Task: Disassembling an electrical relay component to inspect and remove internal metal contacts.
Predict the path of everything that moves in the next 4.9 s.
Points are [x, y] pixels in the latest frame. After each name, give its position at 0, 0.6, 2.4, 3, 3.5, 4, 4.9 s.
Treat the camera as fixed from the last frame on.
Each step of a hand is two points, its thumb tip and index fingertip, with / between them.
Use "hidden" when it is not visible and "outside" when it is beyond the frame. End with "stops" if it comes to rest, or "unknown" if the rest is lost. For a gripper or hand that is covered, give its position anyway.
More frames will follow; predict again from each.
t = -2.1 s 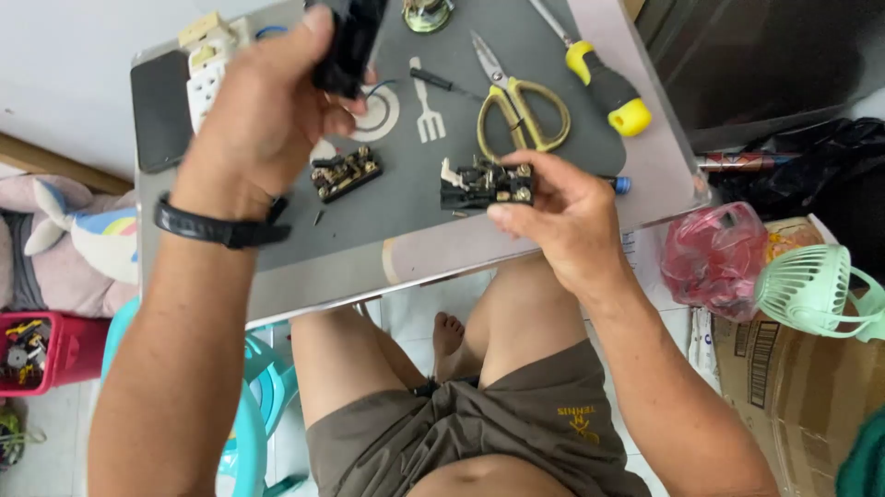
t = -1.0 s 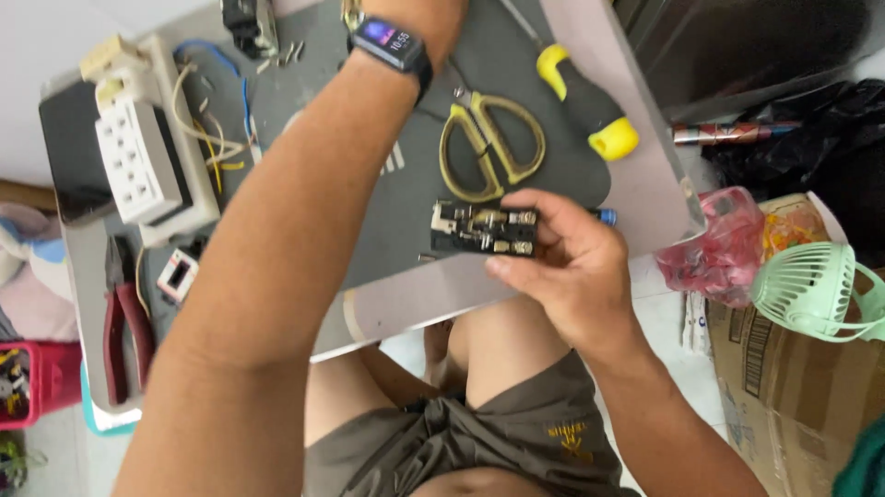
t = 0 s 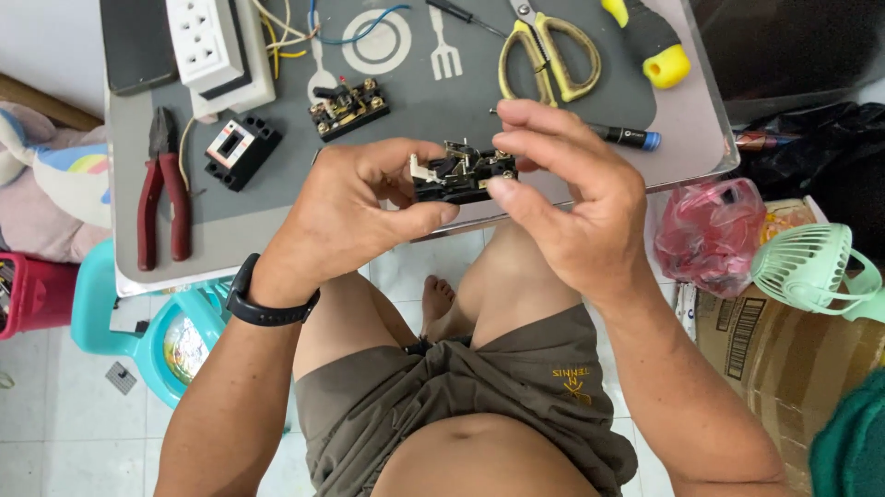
black relay mechanism with white lever: [463, 175] [448, 186] hidden hidden outside stops
small brass contact strip: hidden hidden [654, 171] [561, 248] [500, 298] [455, 336] hidden
left hand: [455, 210]/[456, 175] [434, 220]/[434, 191] [445, 18]/[418, 14] [474, 137]/[455, 155] [481, 136]/[470, 139] [476, 112]/[464, 125] outside
right hand: [494, 178]/[497, 137] [469, 158]/[458, 161] [674, 166]/[654, 164] [595, 262]/[560, 215] [488, 357]/[485, 348] [471, 342]/[458, 339] [484, 346]/[474, 338]

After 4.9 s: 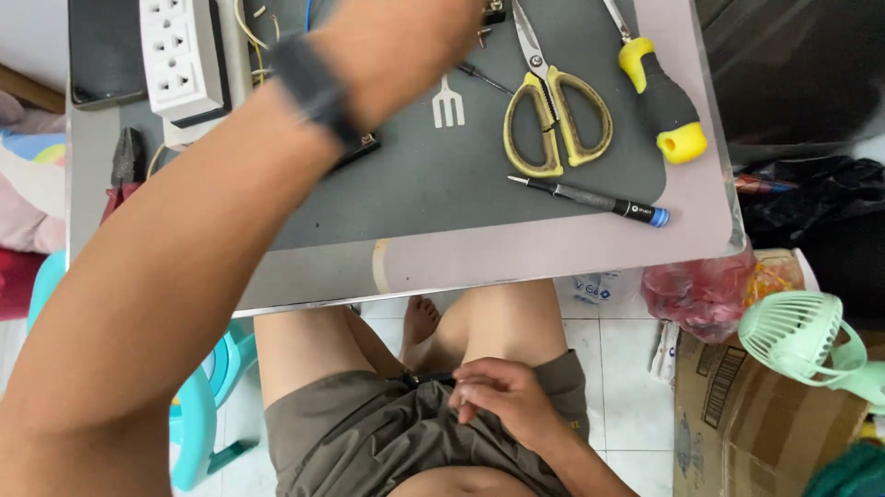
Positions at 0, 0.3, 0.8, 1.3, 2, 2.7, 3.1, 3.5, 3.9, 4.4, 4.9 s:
black relay mechanism with red-tipped pin: [359, 146] [359, 146] [359, 146] [359, 146] [356, 143] [374, 203] [372, 205] stops
small brass contact strip: hidden hidden hidden [383, 259] [426, 198] [403, 235] [380, 226] [376, 229] [387, 238] [390, 235] [394, 219]
left hand: [446, 13]/[453, 29] [410, 396]/[406, 351] [353, 325]/[357, 312] [355, 262]/[358, 230] [336, 175]/[320, 72] [354, 238]/[314, 144] [361, 235]/[314, 150] [358, 237]/[303, 149] [354, 242]/[306, 148] [352, 243]/[309, 144] [342, 235]/[307, 145]
right hand: [464, 391]/[454, 381] [465, 360]/[481, 327] [399, 288]/[406, 244] [394, 256]/[389, 250] [433, 188]/[432, 192] [409, 228]/[414, 232] [392, 223]/[389, 217] [386, 231]/[384, 217] [395, 240]/[399, 228] [399, 236]/[402, 226] [409, 214]/[409, 210]

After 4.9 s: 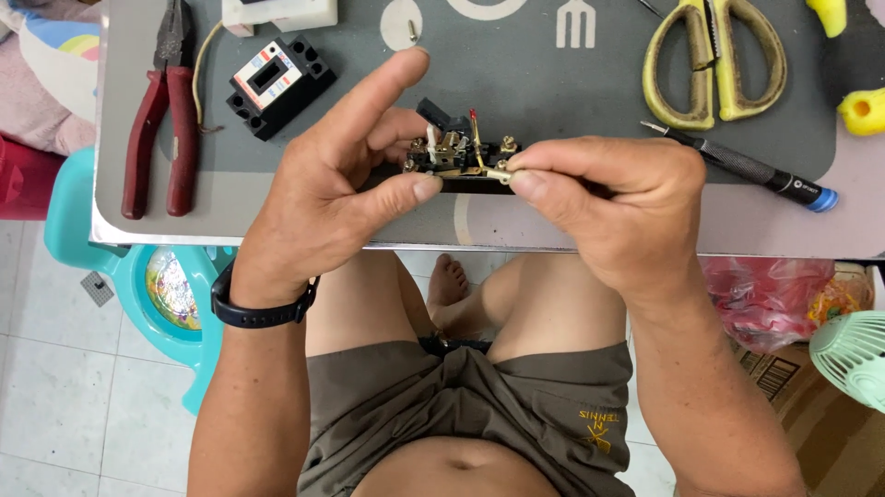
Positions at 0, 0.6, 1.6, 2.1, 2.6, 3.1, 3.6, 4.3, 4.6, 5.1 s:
black relay mechanism with red-tipped pin: [462, 156] [462, 168] [456, 167] [459, 165] [458, 166] [460, 167] [463, 157] [528, 170] [492, 147] [492, 147]
small brass contact strip: [498, 174] [539, 156] [555, 163] [543, 167] [542, 171] [529, 177] [532, 165] [537, 158] [540, 159] [545, 161]
left hand: [433, 184]/[410, 59] [431, 193]/[410, 64] [438, 195]/[405, 68] [438, 193]/[408, 68] [437, 191]/[407, 69] [442, 197]/[419, 79] [439, 190]/[437, 91] [533, 189]/[523, 156] [521, 171]/[520, 172] [523, 163]/[538, 163]
right hand: [520, 170]/[518, 164] [562, 152]/[555, 150] [578, 166]/[568, 160] [563, 163]/[551, 160] [563, 167]/[552, 164] [550, 174]/[544, 170] [554, 161]/[548, 160] [547, 162]/[534, 165] [539, 165]/[523, 172] [558, 167]/[537, 181]

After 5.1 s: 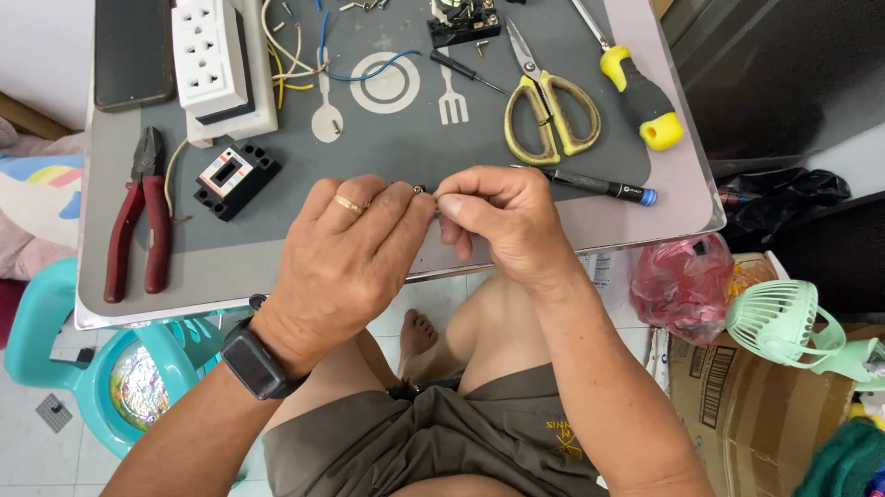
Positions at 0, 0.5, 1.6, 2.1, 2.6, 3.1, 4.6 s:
black relay mechanism with white lever: [463, 23] [463, 23] [478, 17] [471, 20] [501, 30] [450, 118] [434, 119]
small brass contact strip: [436, 202] [438, 192] [431, 216] [432, 217] [486, 173] hidden hidden
left hand: [407, 202]/[420, 202] [424, 228]/[411, 167] [441, 38]/[428, 19] [444, 50]/[462, 5] [458, 71]/[459, 3] [410, 156]/[431, 25] [417, 97]/[427, 107]
right hand: [445, 205]/[434, 217] [453, 189]/[442, 189] [445, 211]/[439, 219] [448, 211]/[441, 221] [498, 181]/[489, 180] [521, 166]/[523, 146] [457, 153]/[464, 108]

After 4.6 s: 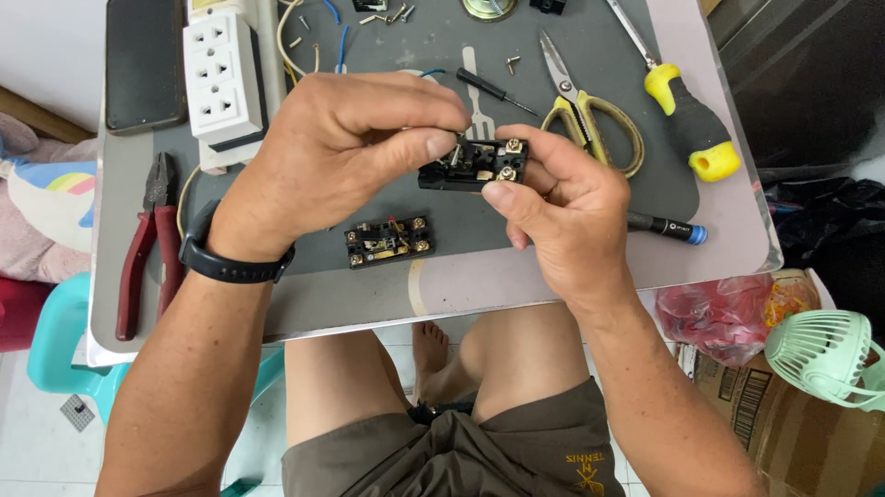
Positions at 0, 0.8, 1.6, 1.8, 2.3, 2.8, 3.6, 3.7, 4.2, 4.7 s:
black relay mechanism with white lever: [473, 163] [476, 177] [465, 184] [468, 181] [467, 177] [463, 181] [464, 174] [461, 175] [468, 163] [469, 166]
left hand: [454, 137]/[463, 144] [449, 182]/[471, 136] [433, 180]/[462, 116] [427, 180]/[460, 99] [430, 176]/[461, 80] [436, 174]/[466, 95] [434, 168]/[464, 100] [441, 168]/[465, 102] [356, 263]/[339, 168] [371, 266]/[350, 199]
right hand: [491, 186]/[498, 134] [510, 175]/[494, 145] [505, 166]/[481, 153] [504, 174]/[487, 147] [507, 171]/[487, 143] [508, 162]/[480, 150] [499, 164]/[487, 143] [495, 167]/[484, 145] [513, 155]/[493, 139] [504, 160]/[490, 139]

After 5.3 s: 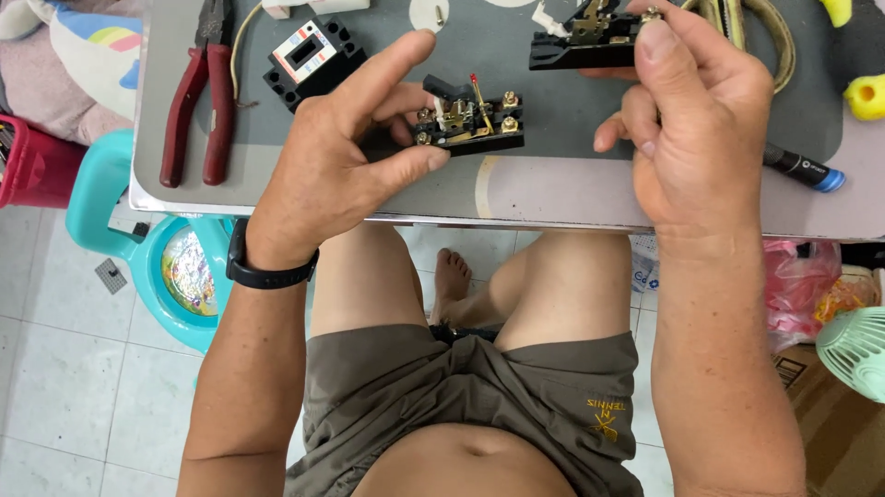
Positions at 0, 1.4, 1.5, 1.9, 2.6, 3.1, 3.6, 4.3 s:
black relay mechanism with white lever: [589, 39] [584, 38] [582, 39] [571, 46] [570, 52] [580, 45] [583, 42] [575, 47]
black relay mechanism with red-tipped pin: [469, 121] [461, 121] [458, 121] [459, 123] [463, 126] [458, 112] [482, 101] [468, 107]
left hand: [440, 154]/[420, 39] [422, 154]/[411, 46] [422, 154]/[411, 47] [424, 154]/[414, 52] [428, 151]/[425, 48] [427, 144]/[429, 57] [491, 39]/outside [424, 139]/[425, 47]
right hand: [648, 30]/[625, 14] [607, 63]/[622, 8] [600, 71]/[618, 11] [580, 85]/[601, 20] [626, 46]/[605, 23] [632, 42]/[611, 8] [639, 35]/[613, 6] [646, 34]/[611, 20]

